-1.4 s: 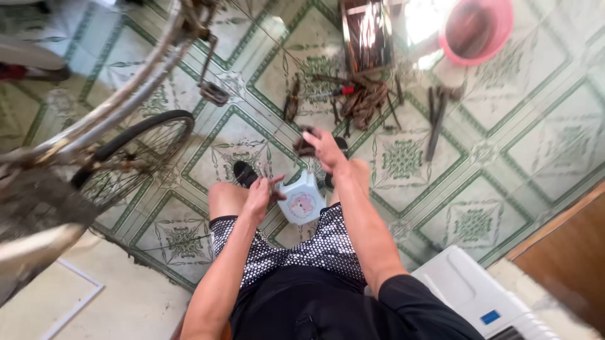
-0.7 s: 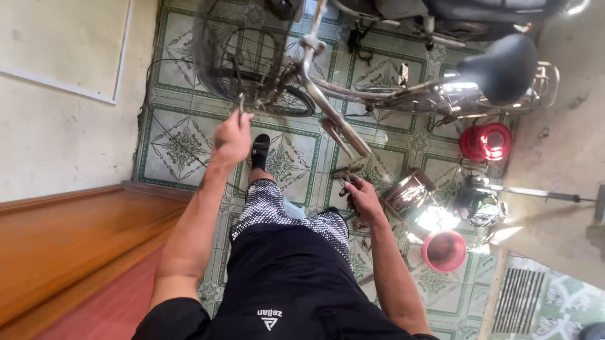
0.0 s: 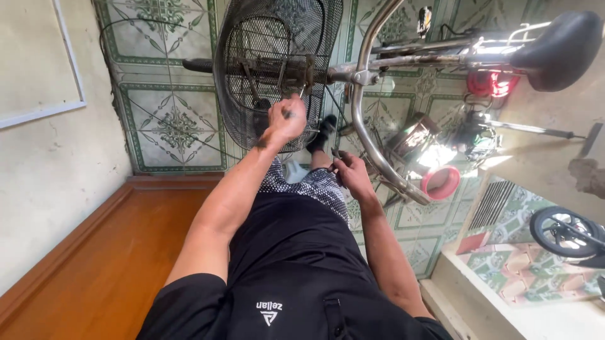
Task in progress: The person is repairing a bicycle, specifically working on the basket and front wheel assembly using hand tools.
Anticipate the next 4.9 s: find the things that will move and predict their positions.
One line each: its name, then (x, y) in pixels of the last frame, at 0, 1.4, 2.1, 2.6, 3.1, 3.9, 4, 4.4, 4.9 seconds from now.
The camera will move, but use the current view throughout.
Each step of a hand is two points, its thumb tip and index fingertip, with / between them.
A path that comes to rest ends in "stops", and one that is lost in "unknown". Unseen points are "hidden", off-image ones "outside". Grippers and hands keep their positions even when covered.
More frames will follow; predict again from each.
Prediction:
silver open-end wrench: (296, 100) (292, 95) (289, 95) (288, 96) (282, 94) hidden hidden hidden (277, 106)
bunch of dark metal hand tools: (338, 159) (347, 150) (344, 148) (339, 150) (338, 151) (337, 149) (338, 148) (338, 149) (345, 142)
left hand: (297, 99)/(297, 112) (293, 101)/(290, 107) (290, 101)/(289, 110) (292, 100)/(290, 111) (286, 98)/(281, 102) (275, 92)/(277, 97) (273, 92)/(274, 97) (265, 93)/(268, 99) (279, 96)/(282, 99)
right hand: (335, 159)/(333, 152) (338, 154)/(337, 145) (341, 149)/(341, 145) (338, 152)/(337, 147) (335, 155)/(334, 147) (337, 150)/(336, 142) (338, 150)/(338, 142) (339, 149)/(336, 142) (343, 146)/(342, 140)

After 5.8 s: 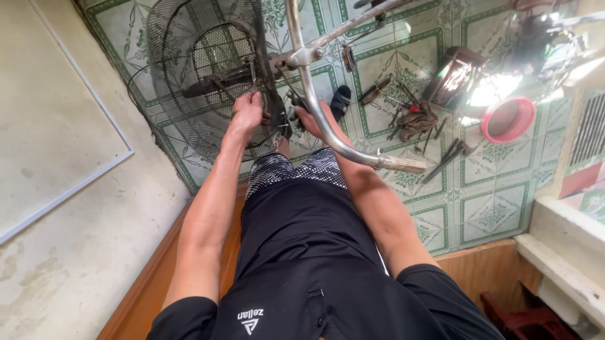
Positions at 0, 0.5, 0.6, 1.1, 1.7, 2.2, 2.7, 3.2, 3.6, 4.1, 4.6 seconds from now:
silver open-end wrench: (254, 89) (253, 84) (252, 83) (253, 80) (255, 86) (260, 86) (246, 87) (251, 98) (250, 107) (251, 80) (246, 71)
bunch of dark metal hand tools: (297, 102) (281, 97) (281, 96) (283, 92) (284, 90) (286, 88) (299, 101) (257, 136) (261, 119) (256, 88) (251, 77)
old silver bicycle with black wire basket: (301, 58) (301, 58) (301, 58) (301, 58) (301, 58) (301, 58) (301, 58) (301, 58) (245, 66) (184, 35) (194, 25)
left hand: (259, 93)/(262, 92) (255, 92)/(252, 88) (256, 91)/(252, 89) (258, 90)/(255, 86) (261, 91)/(266, 94) (262, 90)/(269, 94) (249, 89)/(256, 91) (253, 103)/(265, 102) (221, 113)/(217, 94) (154, 72)/(135, 54) (160, 73)/(148, 55)
right hand: (296, 107)/(295, 108) (282, 98)/(284, 95) (281, 96)/(284, 92) (282, 94)/(282, 90) (281, 93)/(281, 87) (282, 91)/(280, 86) (293, 106)/(297, 100) (249, 152)/(252, 130) (254, 120)/(260, 116) (250, 87)/(259, 86) (247, 75)/(256, 76)

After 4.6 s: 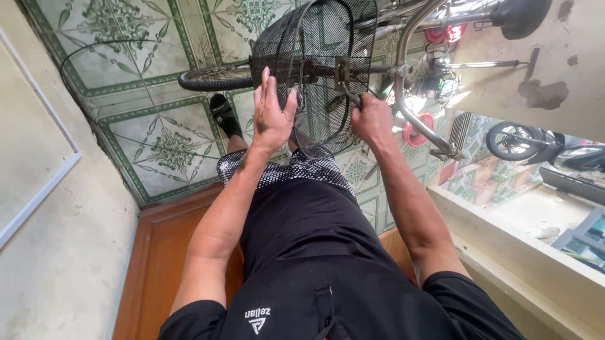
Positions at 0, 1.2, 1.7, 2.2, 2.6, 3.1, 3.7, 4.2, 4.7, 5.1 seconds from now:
silver open-end wrench: (353, 98) hidden hidden hidden hidden (354, 87) (346, 97) (317, 99) (316, 97) (321, 90)
bunch of dark metal hand tools: (357, 104) hidden hidden hidden (294, 81) (367, 103) (368, 112) (361, 114) (360, 118) (367, 124)
old silver bicycle with black wire basket: (395, 71) (436, 53) (439, 51) (440, 54) stops
left hand: (294, 93)/(271, 74) (300, 87)/(282, 68) (303, 88)/(280, 68) (304, 90)/(284, 70) (307, 90)/(279, 70) (356, 95)/(353, 86) (344, 86)/(346, 83) (323, 91)/(323, 88) (322, 97)/(317, 97) (327, 93)/(322, 106)
right hand: (356, 102)/(361, 104) (299, 84)/(299, 78) (305, 80)/(311, 70) (285, 91)/(289, 83) (292, 88)/(296, 83) (357, 106)/(359, 95) (361, 120)/(360, 106) (364, 122)/(353, 115) (363, 127)/(355, 117) (368, 126)/(361, 119)

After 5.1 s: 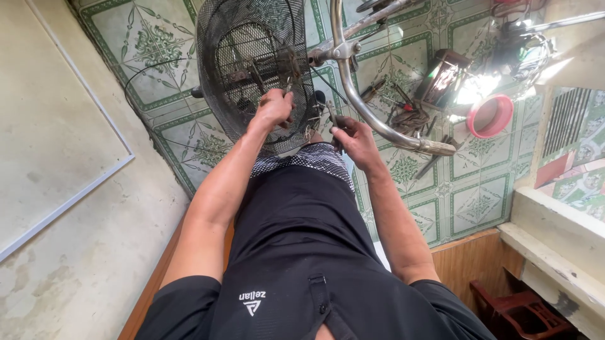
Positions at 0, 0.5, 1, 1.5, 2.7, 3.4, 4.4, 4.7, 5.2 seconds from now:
silver open-end wrench: (287, 91) (290, 83) (286, 83) (277, 84) (273, 90) (218, 78) (209, 75) (206, 75) (204, 76)
bunch of dark metal hand tools: (336, 127) (338, 124) (338, 123) (337, 127) (309, 91) (301, 68) (304, 60) (309, 59) (314, 59)
old silver bicycle with black wire basket: (340, 51) (340, 51) (340, 51) (340, 51) (340, 51) (307, 53) (311, 47) (314, 46) (324, 46)
left hand: (292, 94)/(291, 108) (294, 87)/(291, 102) (290, 87)/(287, 101) (281, 90)/(282, 102) (275, 99)/(284, 93) (228, 77)/(205, 56) (215, 71)/(200, 52) (212, 72)/(196, 51) (210, 72)/(196, 51)
right hand: (333, 130)/(332, 121) (334, 127)/(333, 118) (335, 125)/(333, 118) (338, 126)/(334, 119) (310, 104)/(308, 101) (304, 76)/(310, 72) (309, 71)/(315, 69) (314, 71)/(320, 73) (323, 81)/(320, 74)

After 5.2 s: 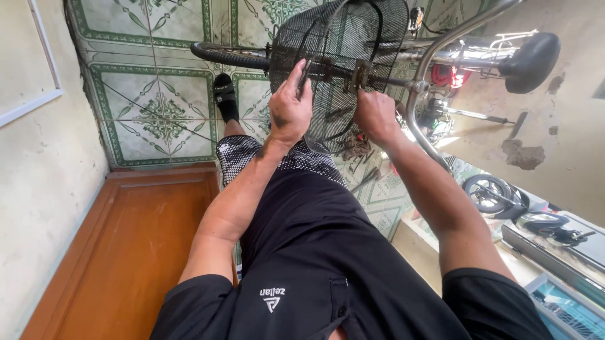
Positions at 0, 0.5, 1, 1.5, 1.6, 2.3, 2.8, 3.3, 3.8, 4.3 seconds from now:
silver open-end wrench: (302, 81) (334, 86) (335, 81) (339, 83) (338, 83) (361, 91) (365, 90) (368, 87) (378, 142) hidden
bunch of dark metal hand tools: (362, 86) (354, 89) (352, 87) (353, 96) (353, 97) (329, 102) (324, 96) (327, 89) (345, 86) (342, 83)
old silver bicycle with black wire basket: (411, 86) (406, 86) (402, 78) stops
left hand: (309, 80)/(303, 56) (340, 87)/(338, 84) (339, 85)/(345, 81) (346, 86)/(353, 87) (346, 85)/(353, 87) (337, 100)/(320, 80) (336, 95)/(316, 82) (338, 93)/(327, 82) (351, 94)/(344, 80) (343, 93)/(336, 76)
right hand: (366, 107)/(363, 100) (357, 111)/(355, 104) (345, 117)/(351, 107) (351, 106)/(357, 96) (351, 106)/(356, 96) (360, 106)/(362, 103) (364, 105)/(365, 103) (366, 103)/(367, 101) (382, 157)/(378, 147) (362, 124)/(362, 115)

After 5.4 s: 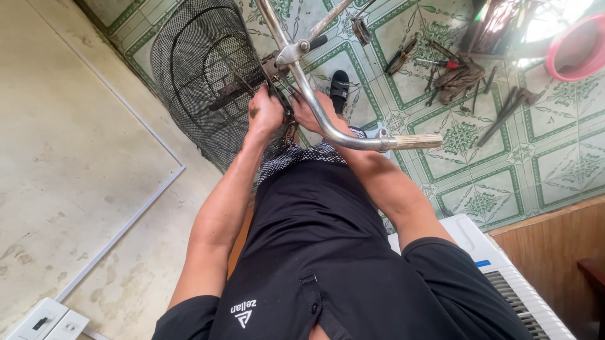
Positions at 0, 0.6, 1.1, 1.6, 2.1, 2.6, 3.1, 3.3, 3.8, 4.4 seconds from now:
right hand: (292, 99)/(294, 95) (293, 100)/(297, 97) (291, 104)/(304, 107) (291, 105)/(308, 110) (290, 103)/(306, 105) (290, 87)/(296, 85) (292, 106)/(306, 107) (294, 104)/(308, 105) (290, 100)/(302, 97) (288, 98)/(299, 94)

